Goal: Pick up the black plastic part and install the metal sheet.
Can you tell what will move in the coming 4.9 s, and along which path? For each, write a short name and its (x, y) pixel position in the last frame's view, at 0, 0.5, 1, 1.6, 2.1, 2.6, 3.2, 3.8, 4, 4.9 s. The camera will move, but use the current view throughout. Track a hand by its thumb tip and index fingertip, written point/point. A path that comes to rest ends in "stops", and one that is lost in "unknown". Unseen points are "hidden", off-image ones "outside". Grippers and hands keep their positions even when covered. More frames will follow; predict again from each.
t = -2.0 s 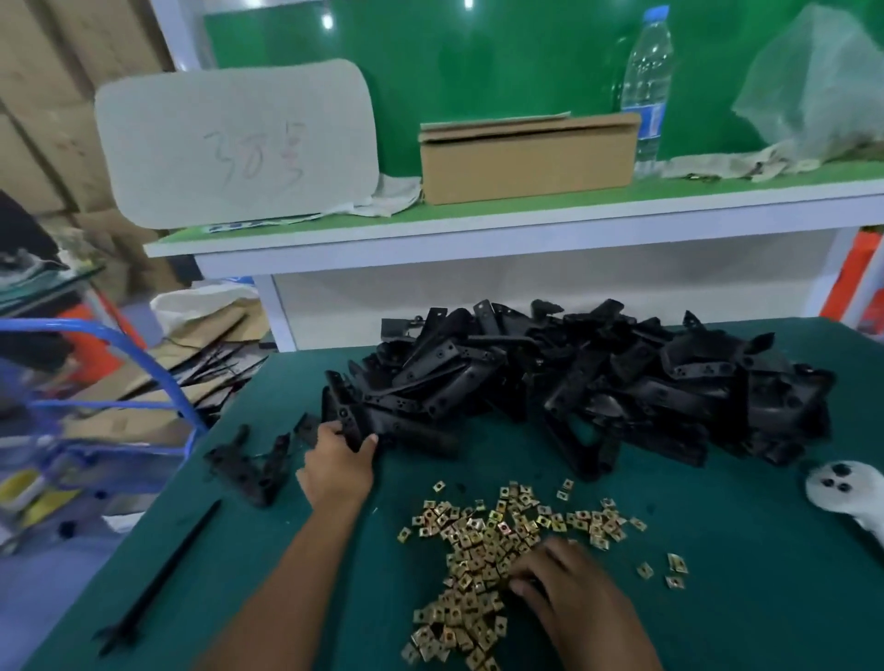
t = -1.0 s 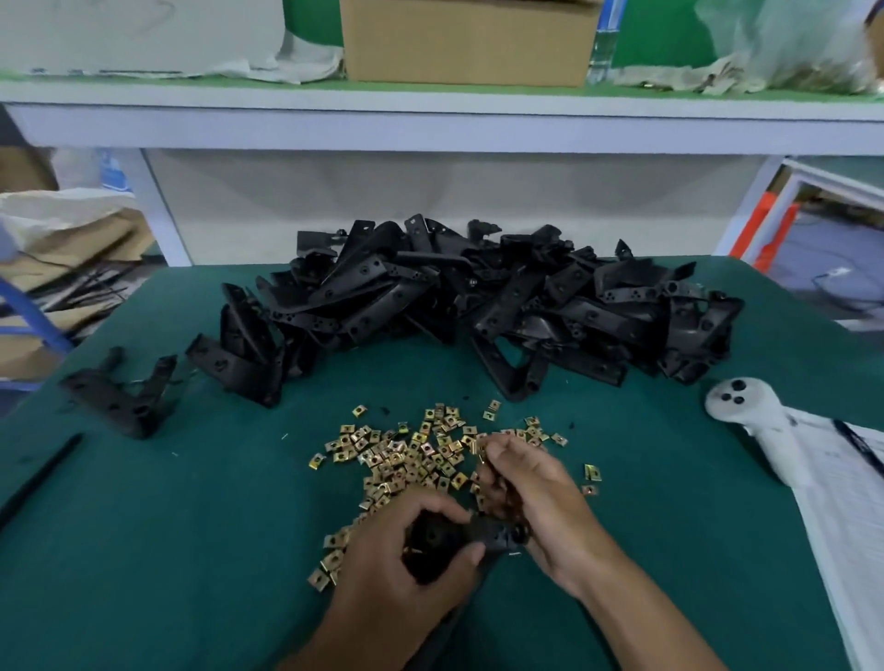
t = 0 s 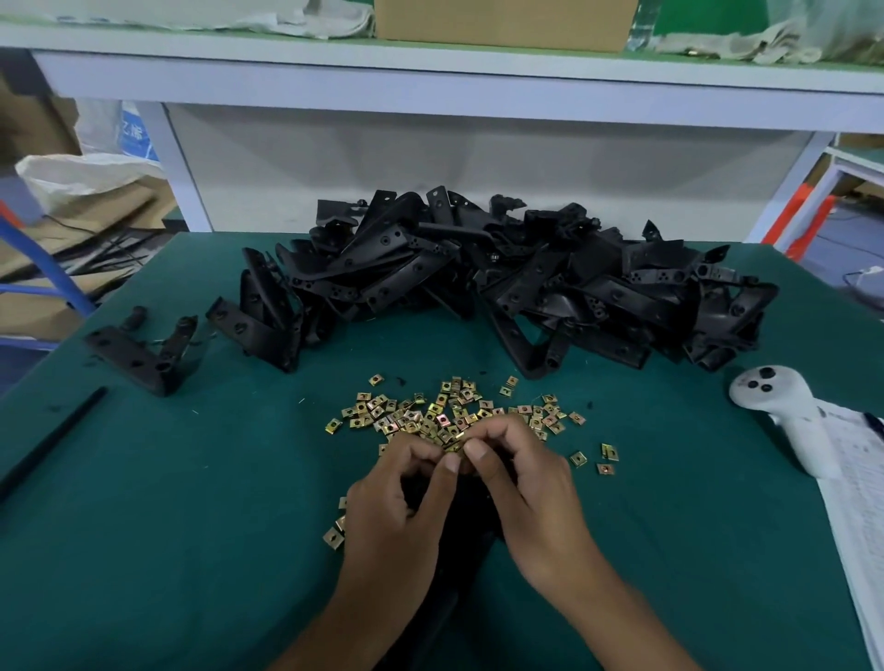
black plastic bracket: (463, 546) (461, 542) (469, 549) (457, 541) (467, 562) (469, 552) (470, 559) (474, 577) (468, 576) (459, 567)
brass metal clip: (454, 445) (453, 446) (462, 458) hidden hidden (490, 460) (492, 465) (490, 491) stops
left hand: (456, 454)/(454, 469) (460, 464)/(451, 483) (461, 470)/(453, 490) (463, 461)/(446, 432) (500, 519)/(482, 476) (495, 510)/(460, 469) (500, 517)/(494, 448) (498, 530)/(506, 459) (498, 531)/(496, 456) (492, 519)/(492, 460)
right hand: (467, 439)/(464, 450) (467, 444)/(461, 443) (464, 461)/(461, 463) (497, 420)/(489, 438) (496, 448)/(502, 450) (487, 457)/(488, 468) (490, 469)/(501, 482) (483, 480)/(495, 491) (486, 476)/(489, 490) (486, 466)/(494, 510)

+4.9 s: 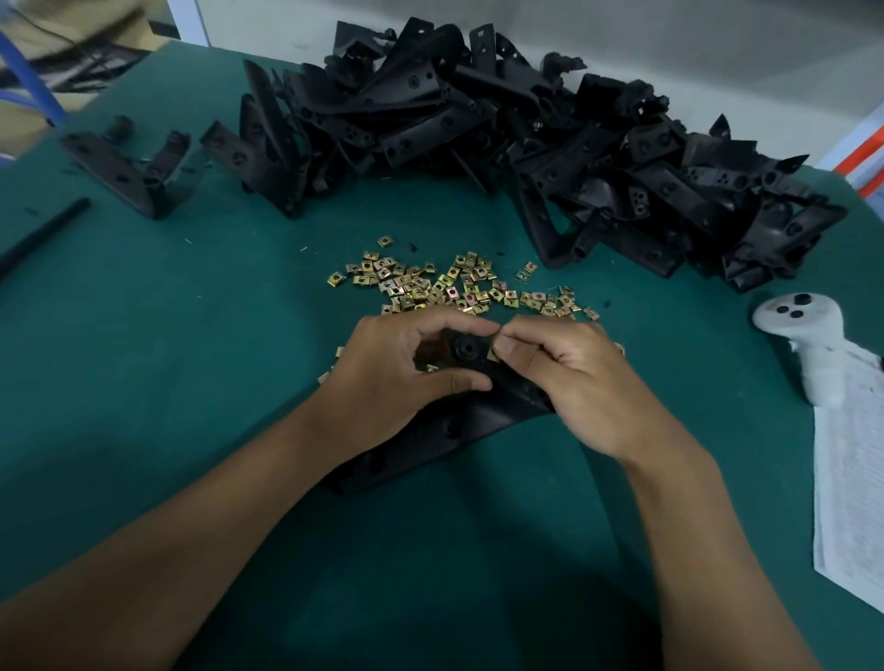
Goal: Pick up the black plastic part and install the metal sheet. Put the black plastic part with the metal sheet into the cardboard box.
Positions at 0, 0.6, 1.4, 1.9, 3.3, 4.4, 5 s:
black plastic bracket: (453, 419) (455, 399) (464, 369) (459, 371) (457, 381) (443, 373) outside
brass metal clip: (492, 351) (477, 329) (461, 303) (462, 306) (470, 322) (454, 302) outside
brass metal clip: hidden hidden (558, 278) (543, 282) (514, 323) (502, 313) outside
left hand: (494, 381)/(505, 324) (480, 349)/(482, 317) (466, 327)/(462, 288) (465, 326)/(457, 317) (470, 334)/(456, 305) (461, 319)/(448, 280) outside
right hand: (496, 332)/(498, 373) (551, 329)/(543, 284) (566, 280)/(554, 269) (550, 288)/(537, 286) (522, 312)/(509, 312) (490, 330)/(495, 300) outside

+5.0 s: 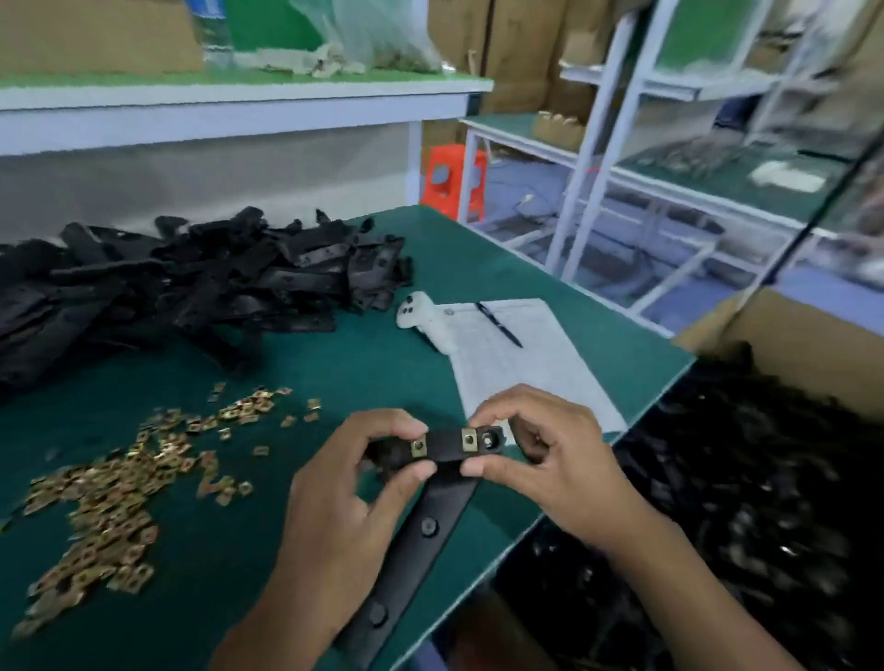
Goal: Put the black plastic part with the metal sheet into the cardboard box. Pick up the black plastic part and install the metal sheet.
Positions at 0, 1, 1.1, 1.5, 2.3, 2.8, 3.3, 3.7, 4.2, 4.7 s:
black plastic bracket: hidden hidden hidden hidden outside (135, 485) (167, 499) (132, 500) (161, 517) (161, 516)
brass metal clip: hidden hidden hidden hidden hidden hidden hidden hidden (254, 398) (236, 410)
left hand: (432, 465)/(421, 431) (229, 441)/(225, 432) (119, 444)/(113, 440) (40, 367)/(17, 354) outside (87, 475)/(29, 442) (131, 476)/(140, 428) (135, 497)/(159, 436) (182, 484)/(167, 444) (166, 471)/(198, 469)

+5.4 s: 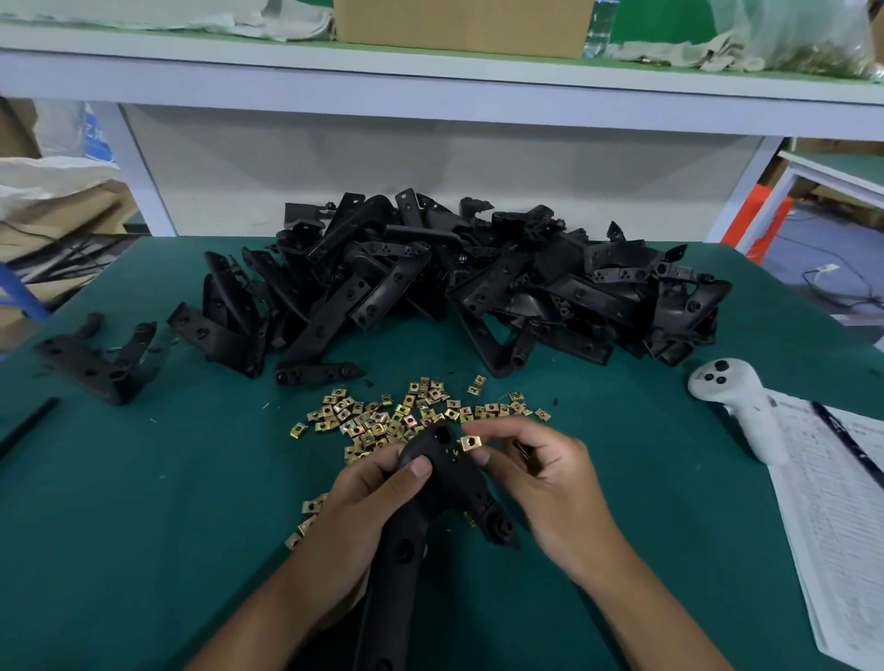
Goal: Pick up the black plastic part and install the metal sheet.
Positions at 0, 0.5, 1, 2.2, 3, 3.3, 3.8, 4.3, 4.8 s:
black plastic bracket: (407, 523) (399, 535) (403, 542) (420, 532) (422, 518) (384, 502) (382, 519) stops
brass metal clip: (470, 443) (466, 447) (467, 452) (462, 442) (439, 435) (400, 412) (396, 416) (400, 418) (403, 421)
brass metal clip: hidden hidden hidden hidden hidden (505, 440) (483, 433) stops
left hand: (433, 461)/(451, 475) (434, 460)/(454, 485) (433, 467)/(460, 486) (436, 468)/(444, 473) (425, 450)/(442, 446) (389, 432)/(419, 431) (419, 466)/(419, 442) (423, 468)/(421, 444) (439, 472)/(424, 440)
right hand: (471, 447)/(463, 428) (472, 452)/(459, 421) (478, 455)/(462, 422) (447, 491)/(460, 433) (502, 440)/(470, 422) (490, 447)/(467, 414) (488, 433)/(461, 427) (481, 459)/(491, 439) (483, 445)/(487, 432)

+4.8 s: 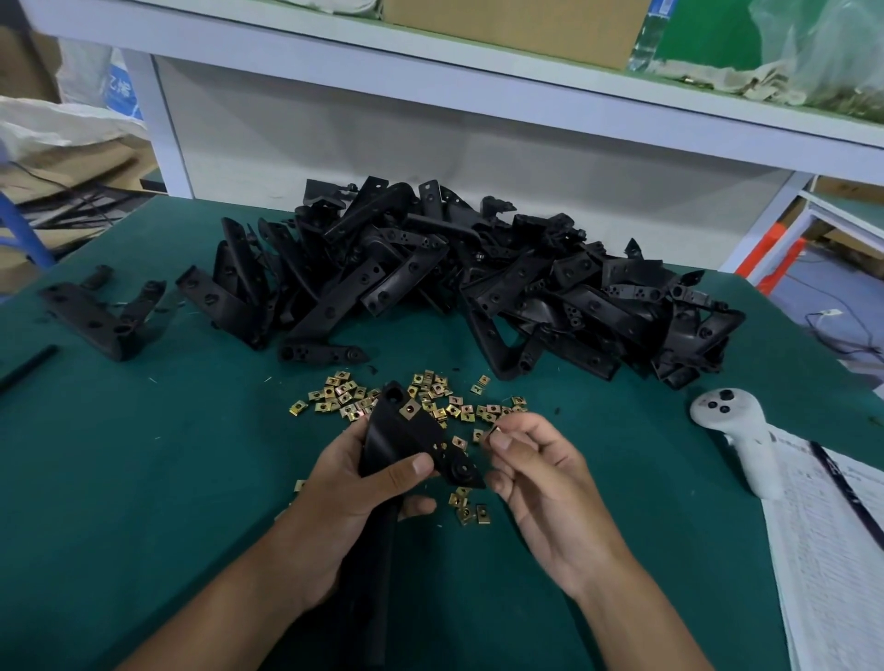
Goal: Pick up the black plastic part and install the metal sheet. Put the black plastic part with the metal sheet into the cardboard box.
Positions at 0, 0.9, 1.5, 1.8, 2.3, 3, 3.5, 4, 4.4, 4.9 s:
black plastic bracket: (380, 509) (383, 533) (449, 519) outside hidden hidden hidden hidden hidden hidden
black plastic bracket: (334, 300) (334, 300) (334, 300) (334, 300) (334, 300) (334, 300) (390, 284) (332, 407) (366, 439) (364, 446)
brass metal clip: (410, 410) (423, 422) (426, 433) (677, 594) hidden hidden hidden hidden hidden hidden
brass metal clip: (492, 433) (461, 457) (478, 445) (775, 635) hidden hidden hidden hidden hidden hidden
left hand: (443, 465)/(429, 432) (446, 477)/(438, 442) (441, 452)/(427, 418) (648, 613)/(649, 565) unknown
right hand: (488, 444)/(493, 431) (480, 447)/(471, 469) (481, 476)/(481, 434) outside/(817, 632) unknown

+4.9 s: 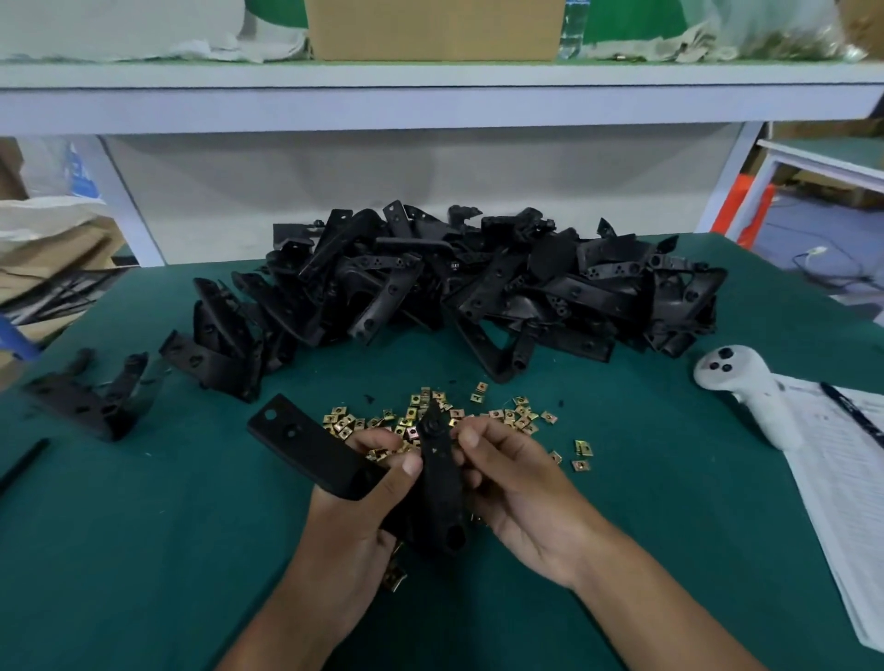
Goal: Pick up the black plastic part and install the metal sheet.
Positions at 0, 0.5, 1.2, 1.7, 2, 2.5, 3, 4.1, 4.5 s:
black plastic bracket: (366, 480) (356, 476) (354, 475) (355, 479) (337, 466) (353, 465) (337, 456) stops
brass metal clip: hidden hidden hidden (439, 459) (409, 419) (415, 405) (406, 405) (423, 413) (415, 411)
left hand: (428, 463)/(404, 450) (429, 465)/(395, 449) (429, 461)/(382, 451) (422, 472)/(373, 463) (394, 437)/(363, 448) (417, 476)/(373, 400) (407, 470)/(384, 398) (418, 473)/(389, 406) (413, 475)/(382, 413)
right hand: (455, 436)/(451, 443) (454, 437)/(465, 468) (449, 442)/(471, 477) (437, 447)/(455, 484) (478, 468)/(452, 422) (460, 446)/(444, 412) (457, 447)/(449, 412) (452, 453)/(461, 429) (443, 466)/(447, 435)

